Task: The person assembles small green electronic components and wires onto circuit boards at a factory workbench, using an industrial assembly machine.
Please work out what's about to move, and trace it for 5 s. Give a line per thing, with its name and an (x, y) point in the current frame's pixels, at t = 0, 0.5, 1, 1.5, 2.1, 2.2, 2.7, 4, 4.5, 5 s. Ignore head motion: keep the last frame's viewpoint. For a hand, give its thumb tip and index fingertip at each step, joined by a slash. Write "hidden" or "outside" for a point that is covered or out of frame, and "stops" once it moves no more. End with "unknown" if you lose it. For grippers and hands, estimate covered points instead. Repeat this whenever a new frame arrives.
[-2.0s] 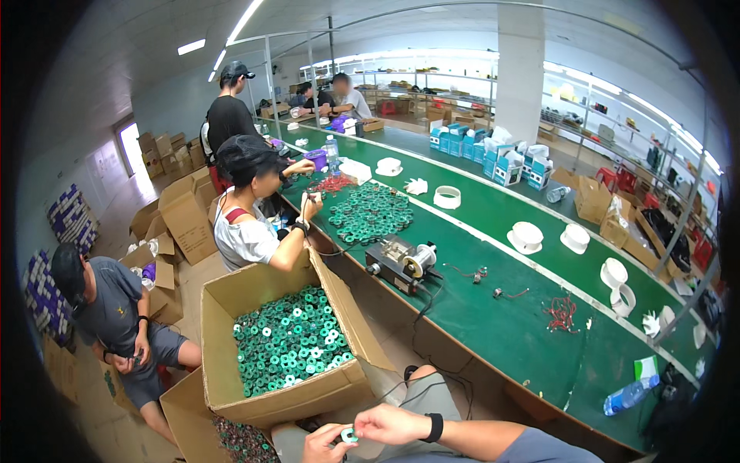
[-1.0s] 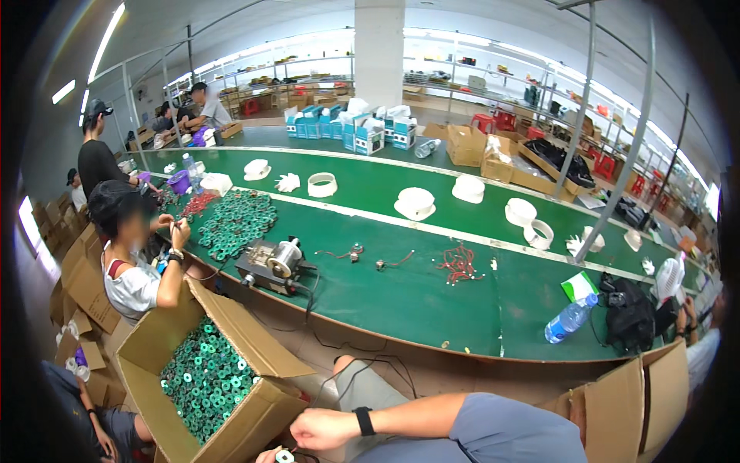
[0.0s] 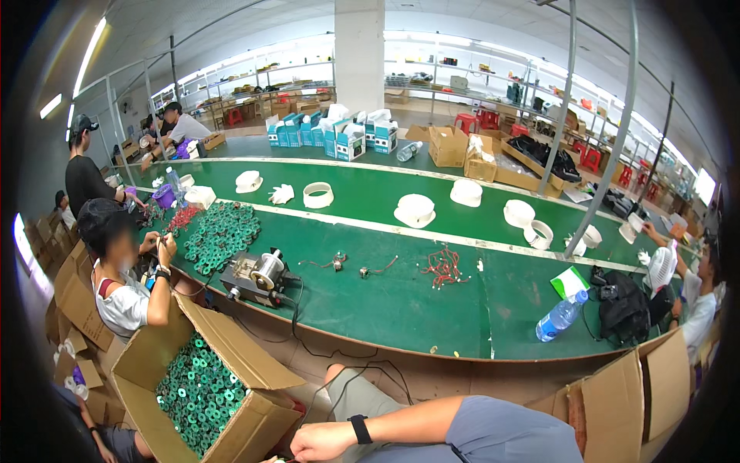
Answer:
green ring-shaped circuit component: hidden hidden hidden outside outside outside (299, 461) outside outside outside
left hand: outside/(276, 460) outside/(274, 460) outside/(280, 461) outside/(281, 461) outside/(276, 460) outside/(272, 460) outside/(293, 453) outside outside outside
right hand: (298, 461)/(303, 461) outside outside outside (293, 462)/(303, 461) (295, 462)/(305, 462) (314, 462)/(319, 461) outside outside outside

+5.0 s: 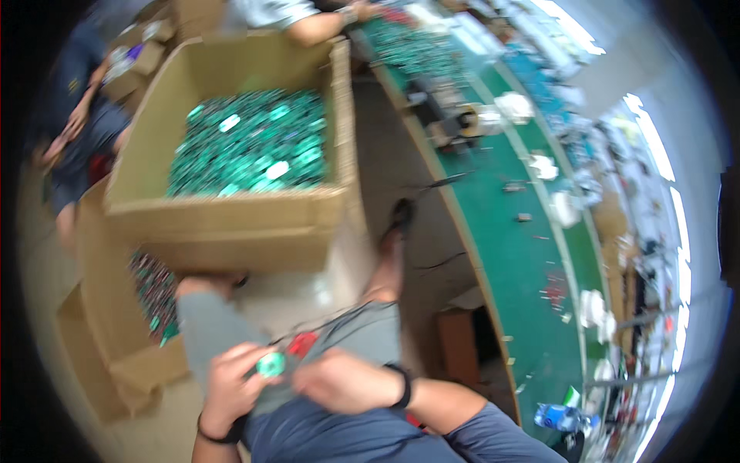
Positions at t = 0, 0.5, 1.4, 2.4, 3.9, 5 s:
green ring-shaped circuit component: (271, 365) (283, 366) (291, 364) (296, 368) (282, 365) (262, 345)
short red and black wire lead: hidden hidden (314, 353) hidden (322, 330) hidden
left hand: (281, 379)/(273, 352) (278, 375)/(282, 351) (294, 377)/(288, 349) (298, 380)/(296, 352) (289, 381)/(284, 351) (267, 362)/(269, 332)
right hand: (306, 387)/(305, 388) (303, 375)/(306, 377) (323, 365)/(326, 369) (324, 373)/(322, 377) (336, 343)/(336, 347) (538, 281)/(557, 265)

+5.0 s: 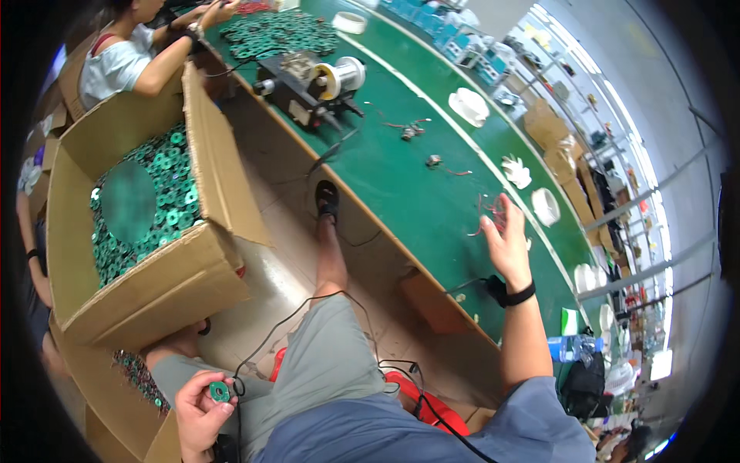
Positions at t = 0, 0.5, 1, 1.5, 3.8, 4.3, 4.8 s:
green ring-shaped circuit component: (219, 392) (97, 384) (110, 238) (171, 228) hidden hidden hidden
left hand: (229, 407)/(219, 379) (112, 393)/(95, 366) (116, 246)/(115, 233) (170, 241)/(172, 225) (130, 266)/(121, 261) (132, 271)/(118, 270) (136, 269)/(121, 269)

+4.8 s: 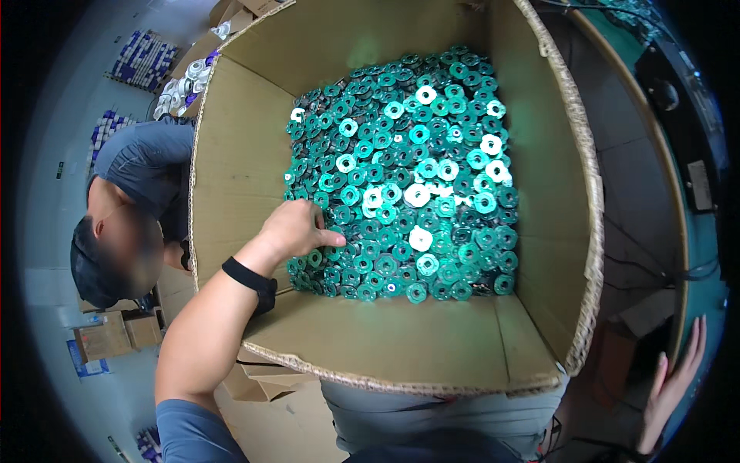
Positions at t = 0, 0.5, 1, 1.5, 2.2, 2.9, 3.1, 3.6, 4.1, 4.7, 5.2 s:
green ring-shaped circuit component: hidden hidden (693, 348) (633, 409) (542, 448) (521, 438) (520, 440) (523, 445) (523, 446) (527, 441) (522, 453)
short red and black wire lead: hidden hidden hidden hidden outside (540, 445) (544, 442) (546, 447) (536, 456) (540, 455) (542, 448)
left hand: (340, 242)/(314, 231) (357, 333)/(349, 318) (398, 300)/(382, 297) (379, 308)/(371, 300) (536, 451)/(559, 434) (523, 446)/(530, 428) (525, 446)/(529, 431) (525, 452)/(531, 436) (529, 452)/(533, 438) (530, 445)/(532, 432) (523, 460)/(531, 442)

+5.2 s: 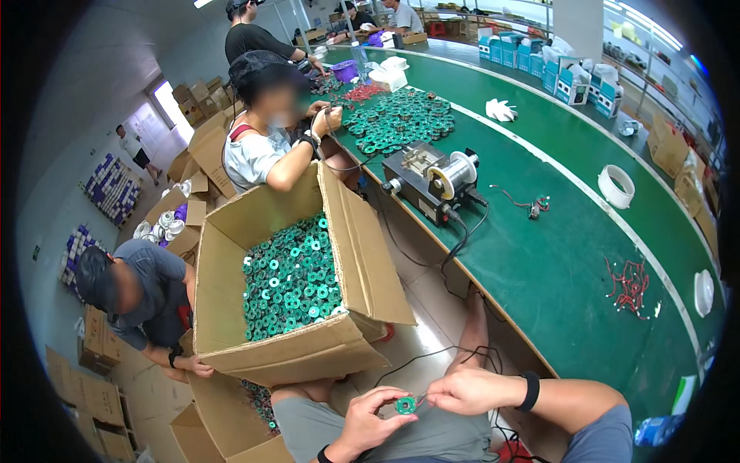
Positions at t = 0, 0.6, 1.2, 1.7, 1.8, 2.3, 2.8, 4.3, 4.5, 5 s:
green ring-shaped circuit component: (406, 405) (404, 399) (407, 398) (405, 400) (404, 400) (397, 401) (406, 400) (354, 381) (277, 342) (238, 253)
short red and black wire lead: (422, 399) (416, 405) (421, 387) (417, 398) (424, 387) hidden hidden (433, 383) (438, 380) (442, 387)
right hand: (434, 402)/(436, 402) (430, 407)/(437, 408) (433, 404)/(440, 405) (435, 404)/(441, 406) (435, 403)/(441, 405) (423, 410)/(431, 412) (430, 401)/(436, 404) (441, 389)/(446, 393) (445, 386)/(451, 391) (448, 390)/(452, 395)

